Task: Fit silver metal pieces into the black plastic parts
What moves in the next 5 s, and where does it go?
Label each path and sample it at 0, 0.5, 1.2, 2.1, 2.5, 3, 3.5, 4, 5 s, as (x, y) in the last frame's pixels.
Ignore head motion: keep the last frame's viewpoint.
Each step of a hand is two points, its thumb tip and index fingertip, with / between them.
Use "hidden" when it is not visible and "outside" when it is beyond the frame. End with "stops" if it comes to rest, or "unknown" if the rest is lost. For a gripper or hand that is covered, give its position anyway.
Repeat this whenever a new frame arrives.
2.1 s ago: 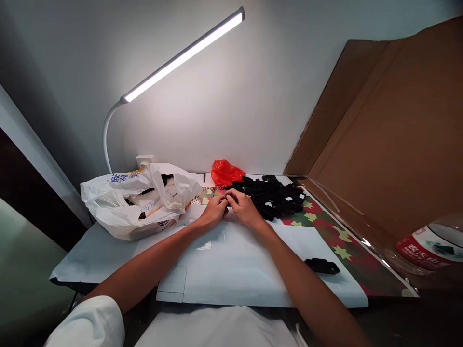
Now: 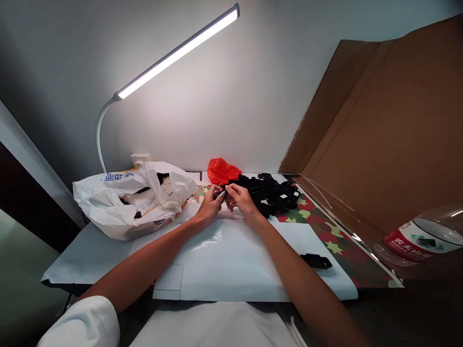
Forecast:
black plastic part: (221, 193) (222, 193) (222, 197) stops
left hand: (229, 191)/(221, 194) (230, 191)/(223, 198) (228, 191)/(222, 199) (226, 191)/(222, 200) stops
right hand: (225, 185)/(225, 194) (225, 185)/(227, 197) (222, 188)/(225, 199) (222, 189)/(224, 199) (222, 190)/(224, 200) (221, 190)/(226, 201) (222, 190)/(226, 203) (222, 191)/(227, 203) (222, 190)/(226, 199)

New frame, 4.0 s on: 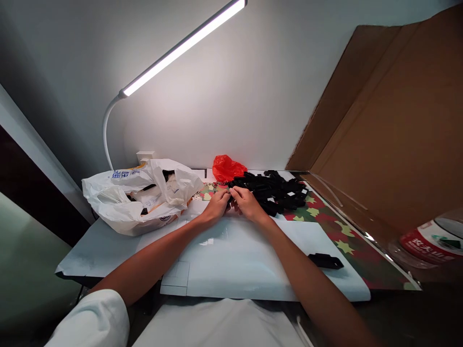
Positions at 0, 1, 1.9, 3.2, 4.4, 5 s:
black plastic part: (230, 200) (229, 196) (229, 194) (227, 191) (222, 189) (222, 190)
left hand: (233, 193)/(232, 200) (235, 192)/(229, 199) (237, 191)/(229, 197) (238, 196)/(227, 197) (230, 192)/(224, 187) (224, 188)/(219, 192)
right hand: (228, 188)/(232, 200) (228, 186)/(231, 196) (229, 185)/(232, 194) (230, 186)/(238, 197) (231, 192)/(231, 197) (233, 198)/(228, 195)

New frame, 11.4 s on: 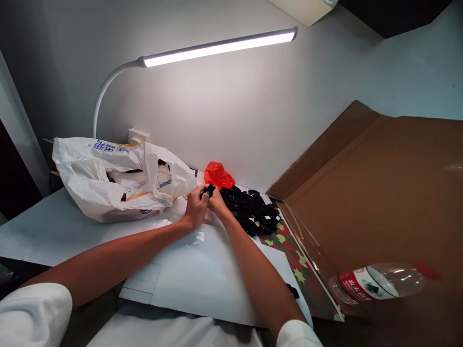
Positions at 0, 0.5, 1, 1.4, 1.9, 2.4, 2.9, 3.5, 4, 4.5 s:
black plastic part: (208, 192) (216, 195) (217, 193) (212, 189) (214, 190) (216, 192) stops
left hand: (209, 193)/(210, 197) (215, 196)/(216, 195) (215, 195)/(216, 195) (213, 192)/(214, 192) (215, 195)/(212, 192) (219, 197)/(214, 195) (222, 191)/(220, 195) (227, 193)/(221, 197) stops

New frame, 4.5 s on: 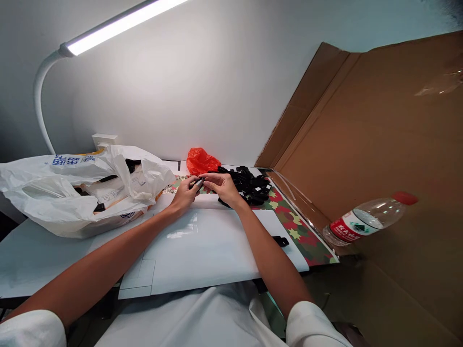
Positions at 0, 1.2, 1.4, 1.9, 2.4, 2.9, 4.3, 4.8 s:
left hand: (207, 181)/(203, 185) (206, 182)/(204, 186) (207, 182)/(204, 186) (207, 183)/(204, 186) (207, 184)/(203, 189) (208, 191)/(204, 195) (209, 195)/(207, 183) (204, 200)/(208, 197)
right hand: (202, 183)/(198, 178) (202, 184)/(198, 179) (203, 184)/(199, 179) (203, 185)/(199, 179) (204, 185)/(200, 181) (206, 181)/(208, 191) (226, 168)/(225, 175) (238, 170)/(238, 175)

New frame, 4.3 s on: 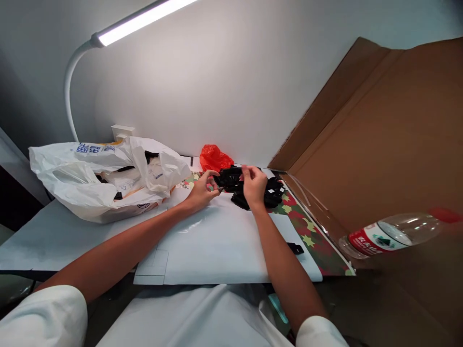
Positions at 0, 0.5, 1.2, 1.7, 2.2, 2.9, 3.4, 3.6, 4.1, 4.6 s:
black plastic part: (292, 249) (292, 249) (286, 253) (241, 193) (212, 184) (206, 191) (207, 188) stops
small square silver metal piece: hidden hidden hidden hidden hidden hidden hidden (159, 245) (210, 187) (210, 187)
left hand: (223, 191)/(222, 179) (218, 196)/(222, 193) (214, 198)/(218, 196) (213, 179)/(217, 186) (216, 173)/(212, 184) (211, 178)/(207, 183) (213, 178)/(210, 184) (214, 177)/(210, 182) (211, 175)/(209, 183) (213, 172)/(213, 183)
right hand: (243, 165)/(241, 172) (254, 168)/(253, 174) (296, 257)/(279, 241) (239, 201)/(239, 193) (216, 185)/(216, 183) (159, 260)/(164, 254) (160, 260)/(156, 260) (170, 250)/(153, 241) (210, 183)/(211, 184) (212, 182)/(214, 184)

